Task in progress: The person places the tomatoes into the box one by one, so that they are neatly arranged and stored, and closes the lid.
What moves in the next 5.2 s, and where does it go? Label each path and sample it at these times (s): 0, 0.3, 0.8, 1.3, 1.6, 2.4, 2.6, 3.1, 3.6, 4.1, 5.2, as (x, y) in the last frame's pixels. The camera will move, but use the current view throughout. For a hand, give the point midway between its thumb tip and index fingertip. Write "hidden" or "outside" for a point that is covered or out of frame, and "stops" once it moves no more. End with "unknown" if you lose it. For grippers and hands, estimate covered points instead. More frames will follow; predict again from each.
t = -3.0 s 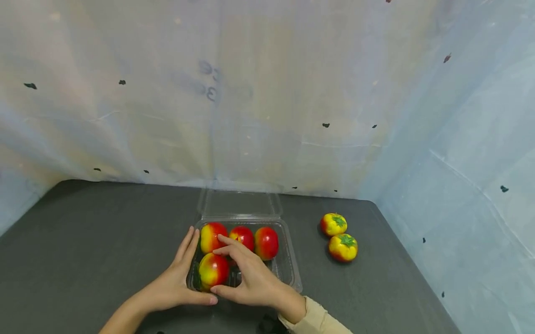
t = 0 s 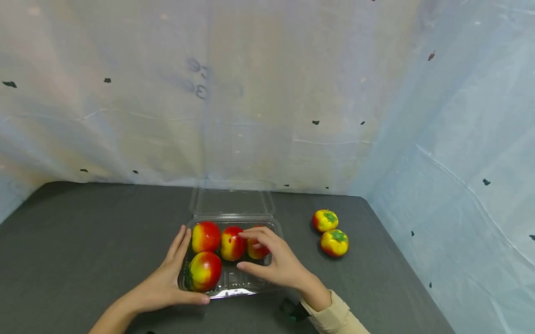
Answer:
right hand: (236, 252) (256, 246) (272, 244) (283, 243) (289, 241) (314, 239) (322, 238) (330, 235) (330, 239) (326, 242) (325, 239)

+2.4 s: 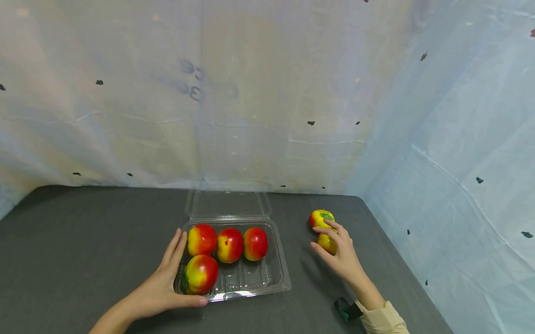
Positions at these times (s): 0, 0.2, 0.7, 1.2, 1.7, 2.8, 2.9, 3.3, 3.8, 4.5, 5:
red-yellow tomato: (329, 243) (329, 243) (331, 242) (330, 243) (328, 244) (328, 242) (328, 242) (325, 240) (319, 238) (309, 235) (301, 236)
right hand: (311, 239) (318, 238) (327, 235) (326, 239) (323, 242) (321, 239) (321, 239) (319, 238) (312, 238) (303, 236) (295, 236)

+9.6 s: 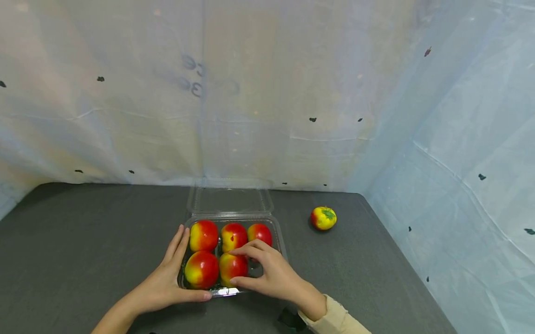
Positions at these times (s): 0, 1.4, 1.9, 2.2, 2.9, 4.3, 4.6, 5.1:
right hand: (225, 270) (278, 231) (288, 226) (292, 224) (303, 222) (314, 219) stops

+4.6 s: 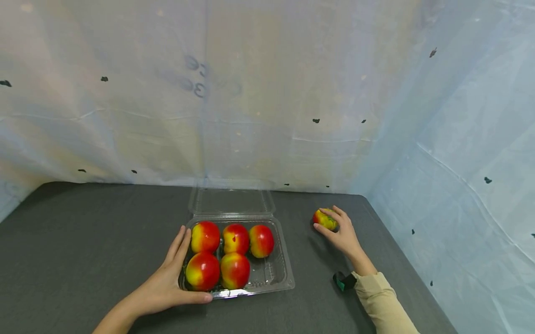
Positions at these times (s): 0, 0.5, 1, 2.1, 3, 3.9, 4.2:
red-yellow tomato: (325, 220) (325, 220) (322, 221) (310, 222) (293, 228) (280, 244) (276, 249)
right hand: (316, 219) (316, 218) (314, 220) (302, 223) (286, 231) (272, 246) (269, 251)

